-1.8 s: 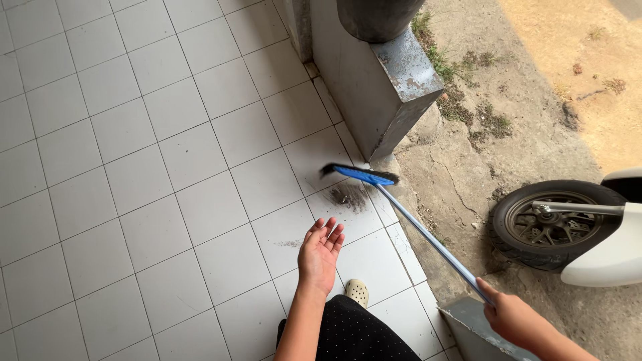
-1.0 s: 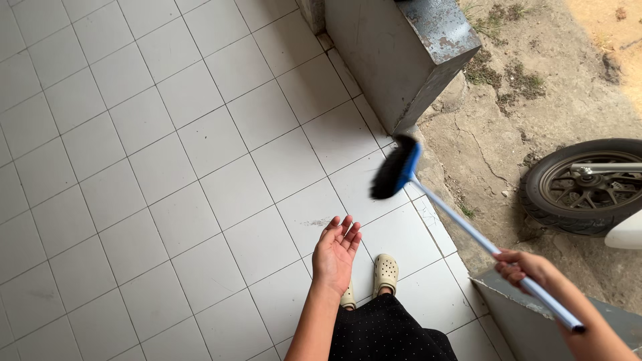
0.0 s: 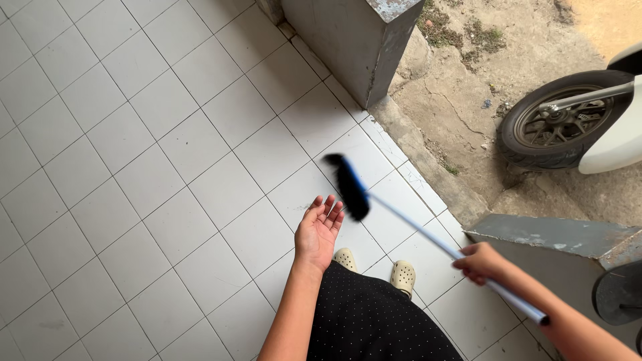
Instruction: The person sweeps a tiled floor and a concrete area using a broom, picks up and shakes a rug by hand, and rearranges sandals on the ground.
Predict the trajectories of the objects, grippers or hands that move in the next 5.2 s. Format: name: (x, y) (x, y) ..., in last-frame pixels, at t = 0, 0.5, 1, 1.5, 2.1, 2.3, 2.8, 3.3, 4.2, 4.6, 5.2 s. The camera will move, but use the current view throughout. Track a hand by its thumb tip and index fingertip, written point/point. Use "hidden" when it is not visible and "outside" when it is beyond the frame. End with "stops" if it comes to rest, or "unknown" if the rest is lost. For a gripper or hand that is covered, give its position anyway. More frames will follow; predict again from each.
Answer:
broom with blue head and pale blue handle: (426, 236) (512, 256) (585, 249) (470, 233) (295, 142) (383, 144) (389, 146) (371, 168) (519, 206) (606, 208) (520, 143)
left hand: (321, 208)/(322, 199) (438, 228)/(436, 219) (517, 256)/(511, 243) (444, 242)/(436, 230) (244, 142)/(251, 140) (263, 108)/(271, 107) (293, 94)/(302, 90) (298, 86)/(307, 83) (482, 109)/(486, 104) (530, 121)/(530, 117) (496, 115)/(495, 110)
right hand: (454, 265)/(456, 258) (558, 304)/(546, 283) (611, 299)/(603, 291) (499, 260)/(499, 262) (318, 158)/(319, 162) (413, 167)/(412, 173) (414, 180)/(398, 182) (393, 188)/(393, 191) (556, 236)/(549, 230) (640, 249)/(632, 237) (523, 171)/(524, 176)

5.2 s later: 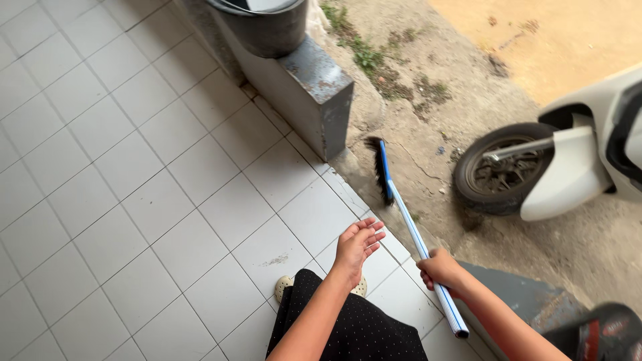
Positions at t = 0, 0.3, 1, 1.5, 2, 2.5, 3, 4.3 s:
broom with blue head and pale blue handle: (415, 236) (321, 235) (10, 211) outside outside outside outside outside
left hand: (371, 229)/(374, 220) (273, 226)/(277, 218) outside outside outside outside outside outside
right hand: (419, 264)/(421, 268) (334, 240)/(337, 247) (30, 232)/(42, 229) outside outside outside outside outside

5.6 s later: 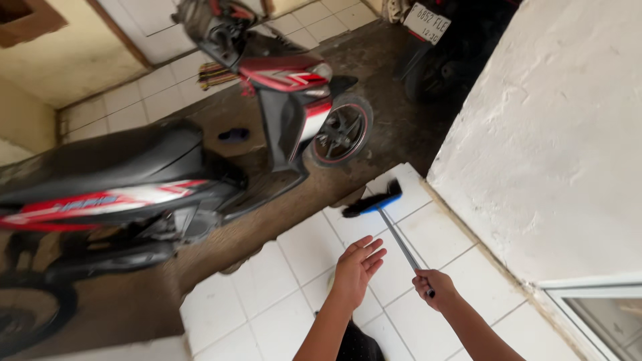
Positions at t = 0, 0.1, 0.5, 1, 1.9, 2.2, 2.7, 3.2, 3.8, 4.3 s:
broom with blue head and pale blue handle: (402, 245) (402, 220) (410, 158) (417, 95) outside outside outside outside outside outside
left hand: (367, 249)/(371, 239) (369, 217)/(373, 209) (377, 119)/(382, 117) (397, 57)/(399, 57) outside outside outside outside/(332, 2) outside outside
right hand: (418, 270)/(421, 274) (417, 247)/(420, 250) (421, 179)/(421, 180) (431, 107)/(435, 105) (405, 4)/(406, 6) outside outside outside outside outside

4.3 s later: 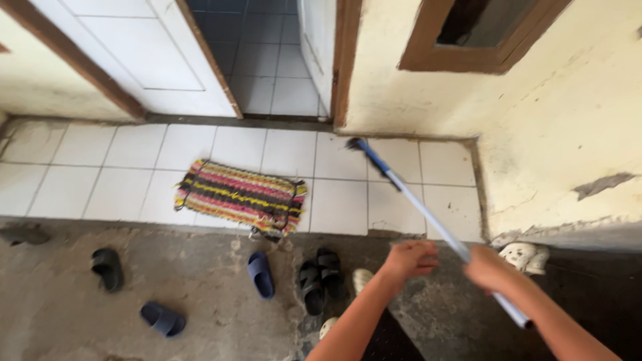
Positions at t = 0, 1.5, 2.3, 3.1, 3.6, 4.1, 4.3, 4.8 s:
broom with blue head and pale blue handle: (436, 223) (268, 164) (197, 177) (135, 191) (173, 127) (118, 144) (115, 118) (53, 167)
left hand: (428, 244)/(432, 244) (221, 180)/(228, 175) (133, 199)/(143, 193) (104, 210)/(113, 203) (120, 187)/(127, 182) (124, 149)/(128, 146) (116, 144)/(120, 140) (68, 175)/(63, 159)
right hand: (468, 267)/(472, 262) (279, 185)/(284, 187) (214, 199)/(219, 195) (167, 199)/(172, 195) (188, 148)/(194, 146) (147, 143)/(152, 145) (141, 122)/(148, 123) (89, 181)/(97, 181)

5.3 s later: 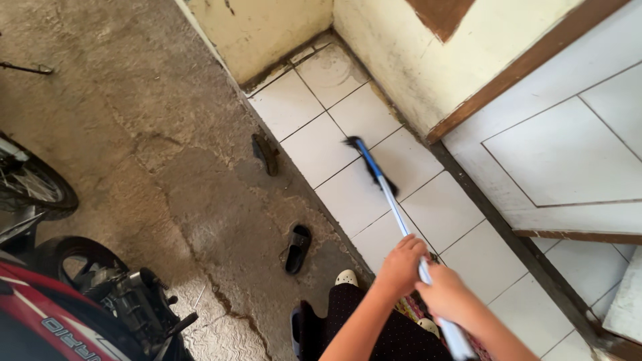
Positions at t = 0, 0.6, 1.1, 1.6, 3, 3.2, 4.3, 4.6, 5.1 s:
broom with blue head and pale blue handle: (401, 223) (366, 176) (360, 163) (385, 52) (238, 56) (219, 75) (308, 268) (291, 259) (266, 233)
black slide sandal: (298, 249) (298, 249) (298, 249) (298, 249) (298, 249) (298, 249) (298, 249) (298, 249) (275, 212)
left hand: (425, 265)/(427, 258) (397, 219)/(396, 191) (358, 186)/(349, 161) (366, 113)/(350, 94) (273, 106)/(260, 108) (257, 106)/(265, 109) (318, 245)/(317, 248) (307, 241)/(301, 248) (281, 222)/(273, 228)
right hand: (418, 285)/(423, 285) (406, 224)/(403, 219) (377, 181)/(377, 183) (408, 71)/(415, 78) (277, 57)/(281, 56) (253, 76)/(258, 76) (298, 209)/(295, 213) (298, 227)/(294, 241) (268, 200)/(268, 205)

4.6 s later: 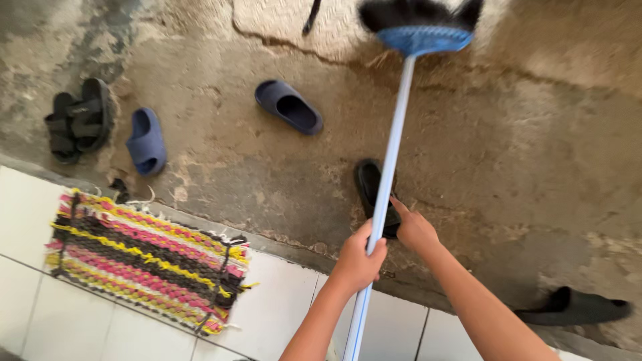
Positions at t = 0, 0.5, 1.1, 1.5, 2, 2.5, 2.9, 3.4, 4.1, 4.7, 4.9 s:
broom with blue head and pale blue handle: (385, 191) (454, 191) (541, 215) (539, 208) (548, 215) (620, 261) (634, 277) (495, 211) (304, 195) stops
black slide sandal: (375, 199) (460, 223) (529, 248) (529, 248) (521, 252) outside outside hidden hidden hidden hidden
black slide sandal: (574, 308) (574, 308) (604, 287) (563, 247) (542, 262) outside outside hidden hidden hidden hidden
left hand: (383, 241)/(383, 217) (447, 227)/(449, 207) (522, 242)/(527, 230) (522, 239)/(529, 222) (533, 244)/(538, 230) (627, 286)/(617, 284) outside/(641, 298) (486, 235)/(482, 226) (249, 200)/(241, 211) (176, 144)/(171, 135) (170, 144)/(169, 137)
right hand: (404, 224)/(394, 201) (479, 226)/(470, 217) (602, 292)/(599, 288) (511, 242)/(509, 223) (480, 257)/(484, 245) (626, 337)/(641, 335) outside (523, 215)/(530, 188) (285, 210)/(283, 200) (309, 122)/(320, 109) (317, 101)/(346, 84)

